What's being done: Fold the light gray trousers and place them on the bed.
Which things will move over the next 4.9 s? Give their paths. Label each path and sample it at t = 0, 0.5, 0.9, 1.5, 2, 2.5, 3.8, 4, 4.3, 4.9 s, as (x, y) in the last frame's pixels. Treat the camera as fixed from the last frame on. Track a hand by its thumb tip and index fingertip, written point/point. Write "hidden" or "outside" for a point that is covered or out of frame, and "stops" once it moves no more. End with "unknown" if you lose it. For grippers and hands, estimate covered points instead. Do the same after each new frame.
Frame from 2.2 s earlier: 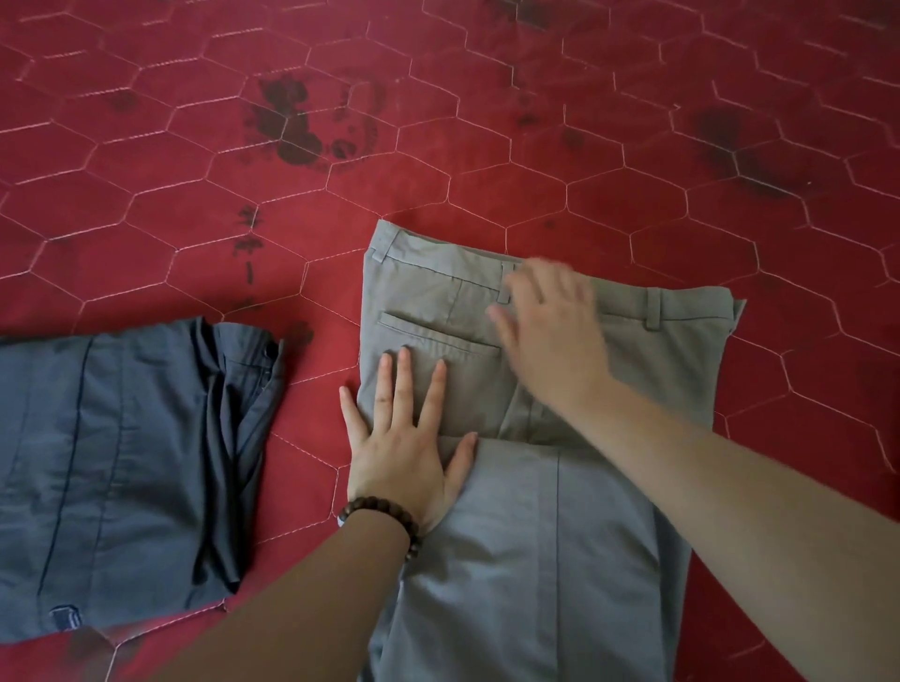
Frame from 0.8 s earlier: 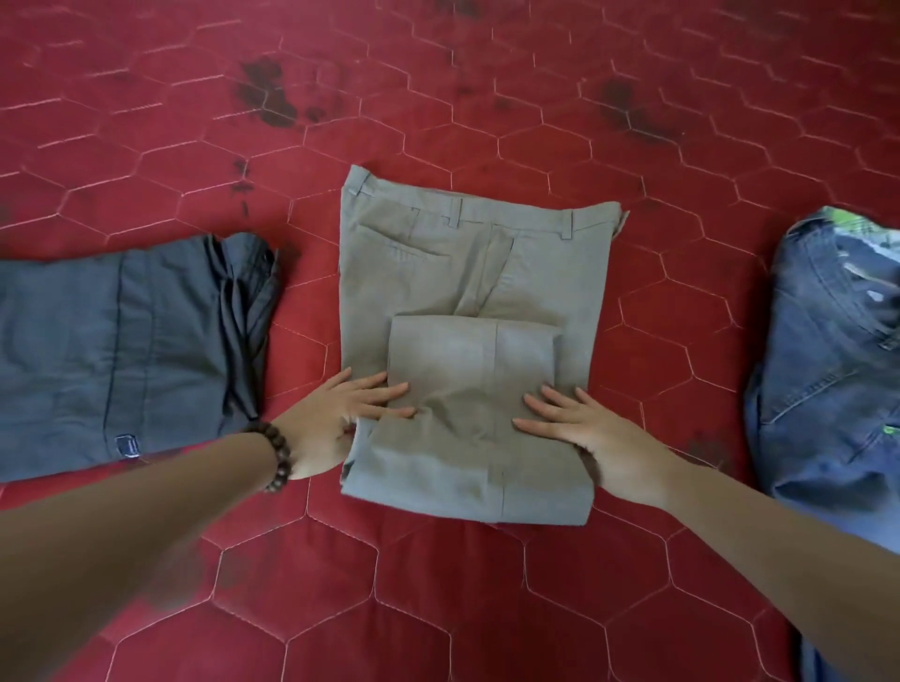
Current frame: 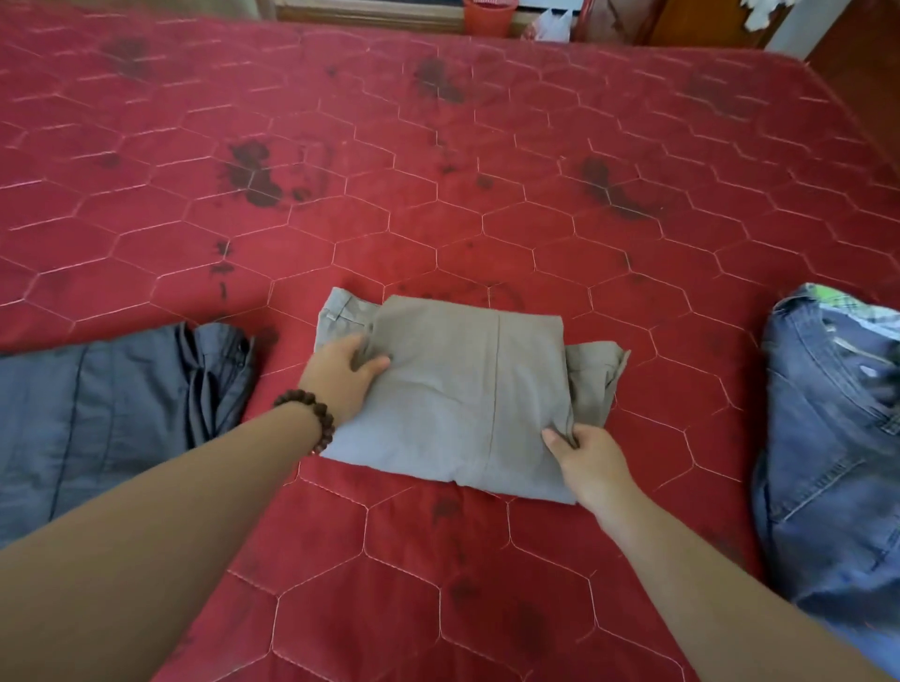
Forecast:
light gray trousers: (464, 397) (478, 389) (478, 389) (478, 389) (452, 449) (22, 444) (95, 437) stops
left hand: (385, 351)/(365, 370) (456, 353)/(455, 314) (461, 378)/(467, 335) (393, 370)/(357, 323) (330, 423)/(346, 372) outside (63, 434)/(57, 376) (43, 426)/(24, 368) outside (5, 488)/outside
right hand: (543, 421)/(555, 453) (514, 377)/(534, 338) (469, 376)/(476, 331) (512, 383)/(543, 339) (507, 439)/(529, 391) (123, 408)/(161, 328) (78, 426)/(102, 361) (62, 423)/(104, 359) (40, 501)/(99, 425) (62, 484)/(130, 421)

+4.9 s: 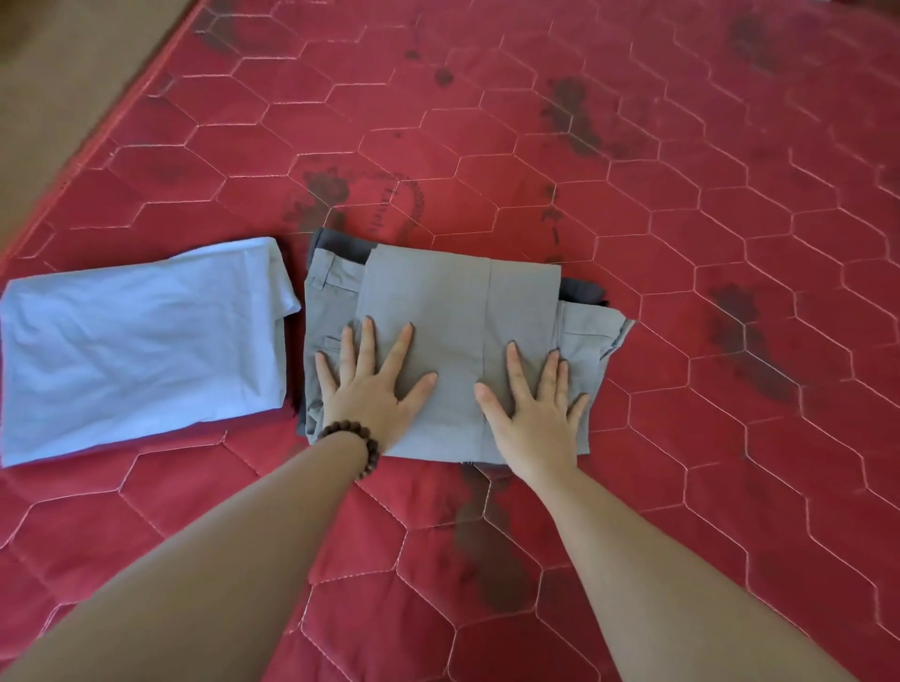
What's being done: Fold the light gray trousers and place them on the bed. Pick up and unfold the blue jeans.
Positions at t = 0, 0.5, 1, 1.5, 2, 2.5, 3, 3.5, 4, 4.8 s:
left hand: (431, 373)/(406, 322) (629, 581)/(533, 441) unknown
right hand: (482, 384)/(513, 343) (874, 572)/(832, 474) unknown

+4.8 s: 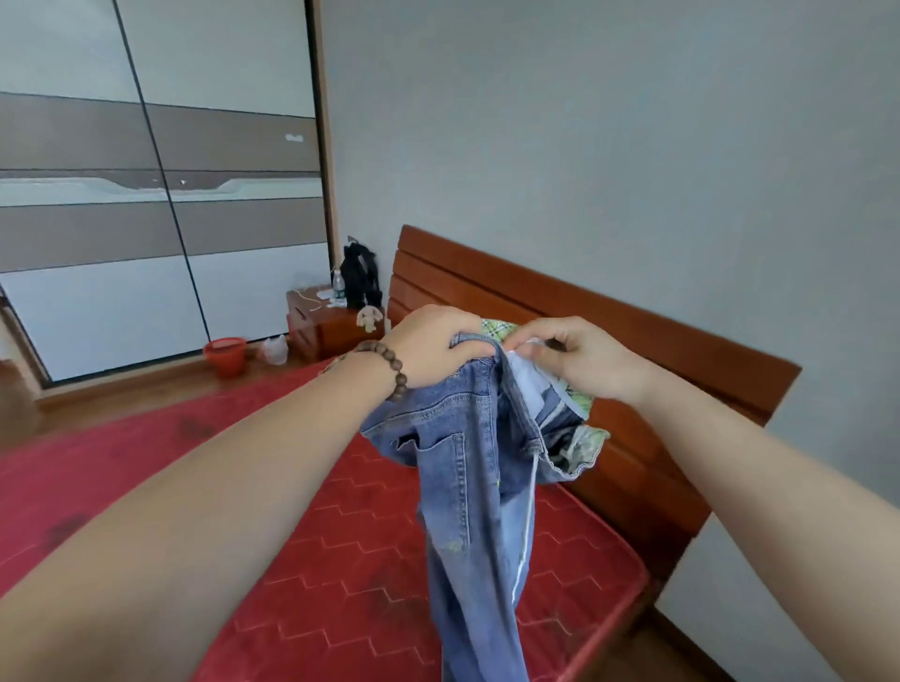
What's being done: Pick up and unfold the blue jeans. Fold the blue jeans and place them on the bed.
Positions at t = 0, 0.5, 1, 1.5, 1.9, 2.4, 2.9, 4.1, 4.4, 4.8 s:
blue jeans with white drawstring: (478, 492) (530, 552) (669, 597) (721, 660) outside outside outside (368, 519) (345, 509) (345, 528)
left hand: (494, 343)/(462, 353) (515, 381)/(452, 353) (458, 389)/(392, 369) (480, 332)/(354, 315) (429, 476)/(196, 447) (338, 441)/(184, 457) (255, 391)/(271, 368) (214, 441)/(219, 436) (227, 450)/(228, 450) (253, 471)/(230, 473)
right hand: (515, 354)/(504, 355) (587, 355)/(594, 356) (728, 379)/(748, 373) (805, 389)/(833, 379) (810, 388)/outside (785, 430)/(817, 420) (702, 355)/(716, 360) (422, 385)/(422, 385) (384, 401)/(386, 404) (373, 433)/(380, 424)

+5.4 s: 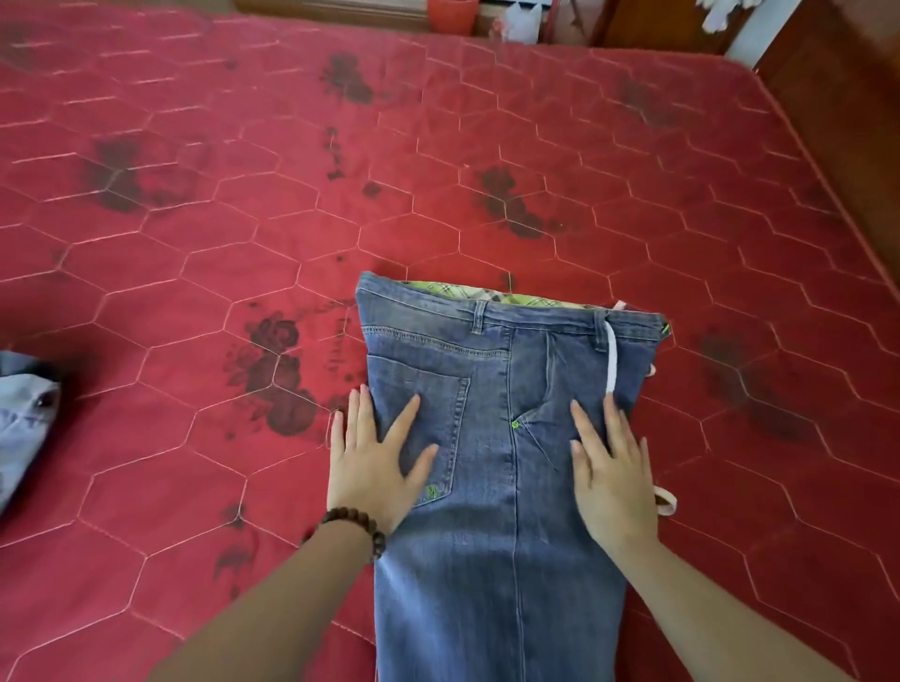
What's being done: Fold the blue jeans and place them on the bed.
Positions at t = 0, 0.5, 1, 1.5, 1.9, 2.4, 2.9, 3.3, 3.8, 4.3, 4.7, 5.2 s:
blue jeans with white drawstring: (499, 485) (505, 454) (497, 457) (497, 457) (497, 457) (497, 457) outside (490, 662) (494, 669) outside (509, 531) (497, 478)
left hand: (429, 442)/(411, 398) (393, 322)/(396, 288) (490, 410)/(483, 359) (480, 506)/(471, 442) outside outside outside outside outside outside outside outside
right hand: (575, 436)/(579, 400) (616, 323)/(612, 294) (490, 404)/(490, 369) (489, 491)/(494, 441) outside outside outside outside outside outside outside outside

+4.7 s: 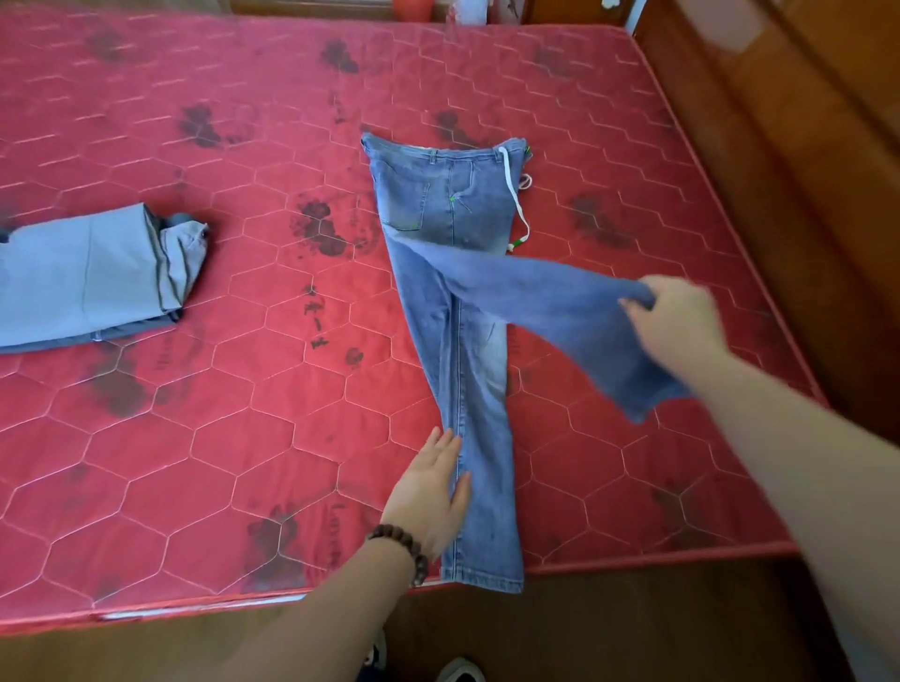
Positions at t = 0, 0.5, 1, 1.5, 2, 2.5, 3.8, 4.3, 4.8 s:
blue jeans with white drawstring: (457, 288) (457, 295) (456, 297) (454, 301) (454, 305) (451, 307) (458, 321) (454, 329) (450, 344)
left hand: (466, 463)/(458, 420) (458, 454)/(440, 414) (464, 450)/(476, 430) (497, 461)/(480, 462) (467, 472)/(463, 504) (456, 480)/(451, 483) (508, 538)/(493, 487) (506, 533)/(499, 495) (438, 565)/(448, 529)
right hand: (629, 299)/(628, 309) (592, 391)/(598, 357) (495, 450)/(496, 453) (498, 470)/(484, 470) (480, 493)/(470, 496) (525, 481)/(526, 486) (498, 565)/(485, 524) (515, 553)/(486, 539) (554, 572)/(548, 527)

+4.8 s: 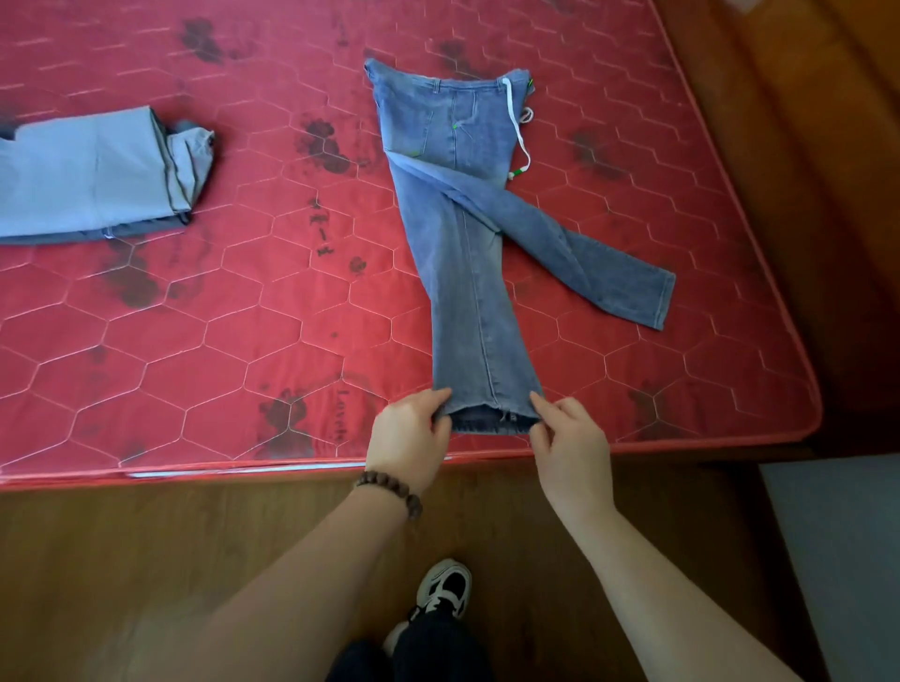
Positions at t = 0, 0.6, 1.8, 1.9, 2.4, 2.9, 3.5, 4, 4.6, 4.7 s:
blue jeans with white drawstring: (453, 225) (453, 250) (456, 233) (454, 232) (479, 200) (468, 212) (451, 226) (451, 215) (464, 218) (462, 229)
left hand: (438, 406)/(447, 381) (436, 460)/(451, 436) (498, 331)/(483, 303) (498, 332)/(481, 305) (550, 271)/(555, 276) (497, 319)/(510, 338) (459, 347)/(469, 369) (419, 356)/(434, 346) (410, 353)/(424, 308) (415, 398)/(440, 360)
right hand: (538, 417)/(535, 382) (495, 466)/(488, 458) (552, 290)/(572, 253) (570, 290)/(581, 274) (548, 264)/(539, 282) (483, 374)/(470, 334) (458, 385)/(454, 376) (483, 349)/(479, 356) (554, 352)/(544, 302) (534, 406)/(515, 356)

